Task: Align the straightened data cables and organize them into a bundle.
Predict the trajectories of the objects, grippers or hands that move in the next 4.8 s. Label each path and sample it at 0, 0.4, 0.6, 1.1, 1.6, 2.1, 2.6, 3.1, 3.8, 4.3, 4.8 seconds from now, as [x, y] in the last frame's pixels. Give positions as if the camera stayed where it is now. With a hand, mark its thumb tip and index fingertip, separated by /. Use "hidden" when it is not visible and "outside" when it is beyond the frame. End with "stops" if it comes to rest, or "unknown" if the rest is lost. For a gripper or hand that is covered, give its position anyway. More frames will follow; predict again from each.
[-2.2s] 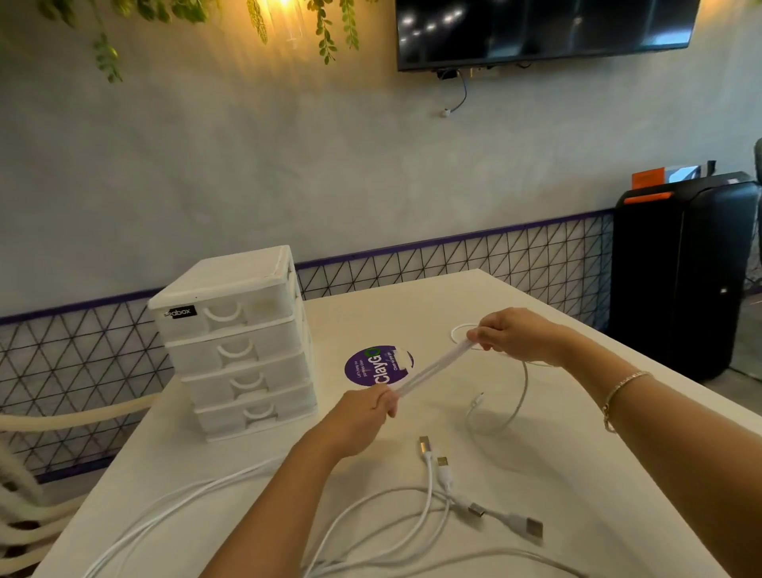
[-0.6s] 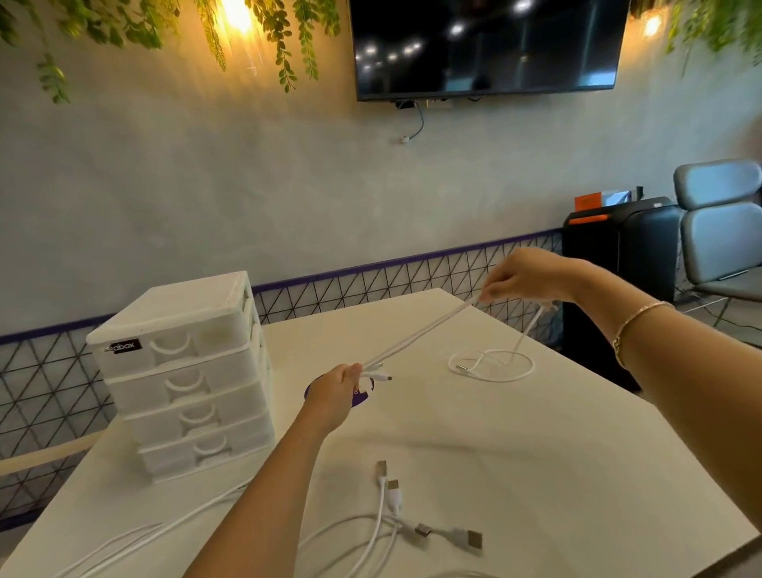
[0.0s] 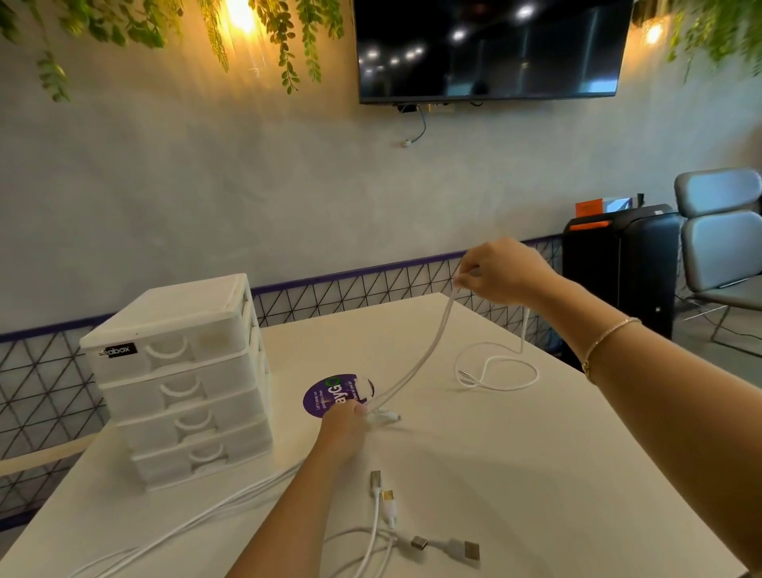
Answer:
bunch of white data cables: [375, 405] [393, 404] [394, 410] [356, 400] [359, 411] [381, 397] [376, 396] [368, 401] [367, 417] [380, 414] [373, 433]
left hand: [356, 404]/[360, 412] [420, 305]/[434, 297] [423, 325]/[430, 315] [347, 352]/[343, 353] [322, 362]/[319, 361] [434, 258]/[438, 245] [381, 296]/[381, 300] [359, 347]/[350, 346] [373, 297]/[373, 301] [385, 312]/[384, 317] [411, 325]/[420, 322]
right hand: [451, 273]/[459, 278] [414, 293]/[420, 299] [406, 300]/[417, 305] [460, 263]/[469, 263] [452, 242]/[459, 241] [422, 248]/[421, 249] [435, 250]/[442, 250] [465, 230]/[469, 230] [487, 257]/[492, 261] [520, 299]/[516, 317] [516, 377]/[541, 365]

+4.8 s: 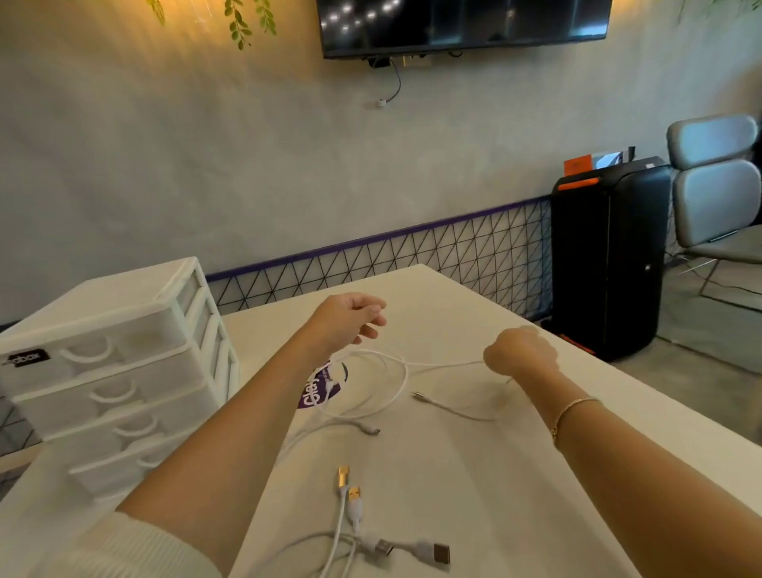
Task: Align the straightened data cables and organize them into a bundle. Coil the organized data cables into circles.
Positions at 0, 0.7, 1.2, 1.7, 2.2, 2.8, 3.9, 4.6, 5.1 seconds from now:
bunch of white data cables: [345, 423] [201, 562] outside outside outside outside [359, 547] [373, 526] [357, 500]
left hand: [376, 306]/[387, 302] [353, 573]/[309, 487] [351, 563]/[329, 537] [351, 533]/[351, 514] [335, 466]/[341, 475] [188, 398]/[200, 432] [40, 472]/[70, 521] [75, 478]/[85, 493] [68, 486]/[81, 521]
right hand: [495, 354]/[523, 339] [408, 421]/[425, 393] outside/[471, 514] [417, 555]/[414, 538] [379, 549]/[395, 456] [291, 551]/[270, 537] [445, 463]/[440, 371] [153, 532]/[172, 572] [338, 476]/[319, 496]

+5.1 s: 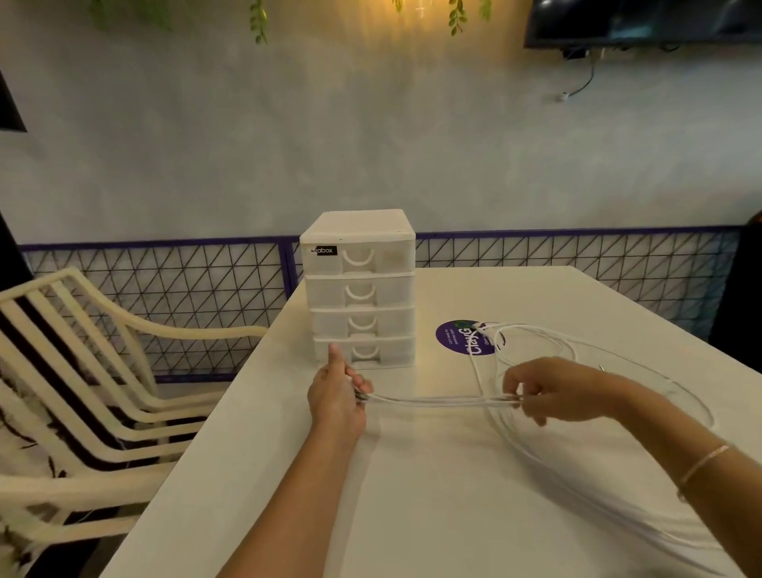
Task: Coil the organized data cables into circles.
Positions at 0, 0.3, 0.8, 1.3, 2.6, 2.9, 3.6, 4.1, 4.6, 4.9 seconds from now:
bunch of white data cables: [554, 423] [578, 401] [600, 356] [599, 202] [628, 160] [604, 163] [646, 152] [654, 168] [678, 181] [645, 180]
left hand: [334, 343]/[343, 367] [333, 343]/[346, 368] [302, 350]/[313, 373] [403, 342]/[404, 378] [540, 126]/[538, 146] [553, 5]/outside [487, 289]/[507, 299] [496, 310]/[508, 377] [494, 295]/[540, 380] [518, 409]/[544, 379]
right hand: [527, 404]/[517, 411] [619, 385]/[606, 388] [600, 313]/[643, 321] [592, 3]/[601, 45] outside outside outside outside outside outside

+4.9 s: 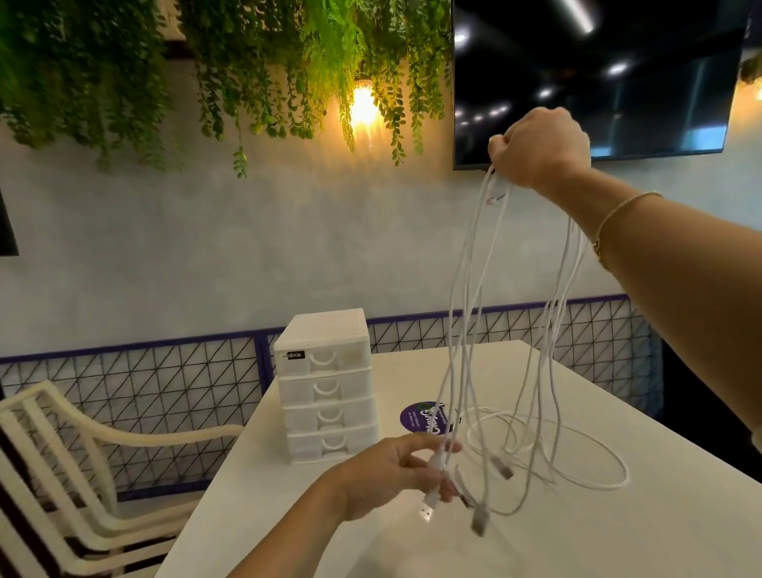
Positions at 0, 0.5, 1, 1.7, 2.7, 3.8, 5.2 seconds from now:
bunch of white data cables: [512, 298] [462, 320] [451, 282] [465, 301] [483, 265] [430, 284] [350, 289]
left hand: [446, 481]/[463, 453] [395, 169]/[425, 206] [427, 180]/[449, 249] [431, 184]/[442, 205] [364, 373]/[357, 395] [444, 137]/[423, 147] [308, 134]/[304, 146]
right hand: [498, 131]/[511, 151] [411, 192]/[434, 216] [437, 205]/[446, 237] [427, 151]/[451, 182] [488, 127]/[498, 160] [440, 164]/[443, 181] [552, 478]/[546, 482]

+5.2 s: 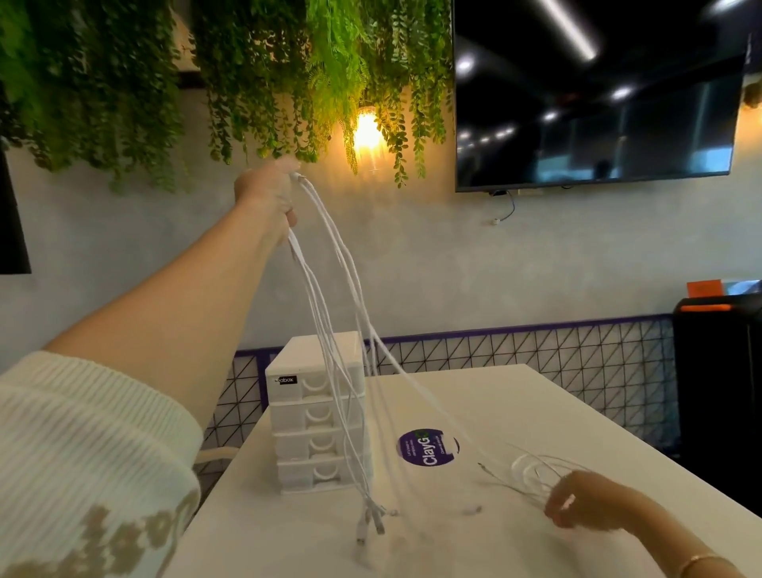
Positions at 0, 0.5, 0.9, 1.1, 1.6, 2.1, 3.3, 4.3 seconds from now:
bunch of white data cables: [339, 316] [360, 348] [373, 353] [368, 353] [357, 350] [381, 363] [385, 342] [386, 377]
left hand: [298, 164]/[294, 175] [368, 168]/[361, 179] [353, 184]/[348, 200] [325, 173]/[321, 185] [343, 152]/[338, 175] [381, 154]/[379, 171] [325, 187]/[325, 213] [384, 201]/[384, 212]
right hand: [550, 518]/[543, 523] [360, 238]/[369, 232] [395, 338]/[390, 324] [453, 420]/[448, 425] [515, 394]/[498, 384] [365, 211]/[336, 240] [371, 317]/[380, 346] [376, 242]/[359, 263]

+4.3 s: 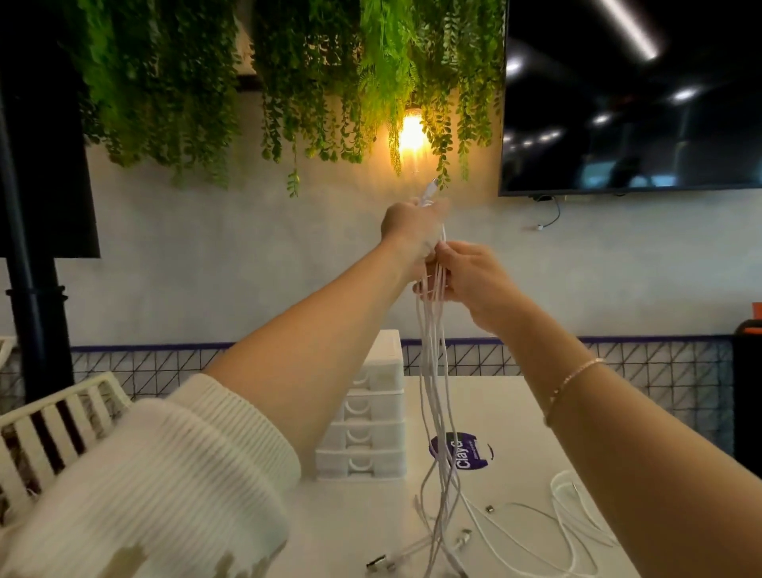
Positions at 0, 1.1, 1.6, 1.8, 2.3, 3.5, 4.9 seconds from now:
bunch of white data cables: [435, 375] [401, 366] [422, 372] [406, 373] [400, 374] [370, 357] [348, 354]
left hand: [441, 203]/[441, 214] [337, 207]/[334, 213] [329, 213]/[329, 212] [324, 211]/[330, 213] [322, 203]/[320, 202] [361, 175]/[361, 177] [323, 161]/[326, 162]
right hand: [432, 243]/[415, 262] [356, 302]/[366, 331] [427, 390]/[430, 411] [419, 421]/[435, 439] [437, 471]/[447, 467] [363, 245]/[358, 242] [453, 443]/[430, 402]

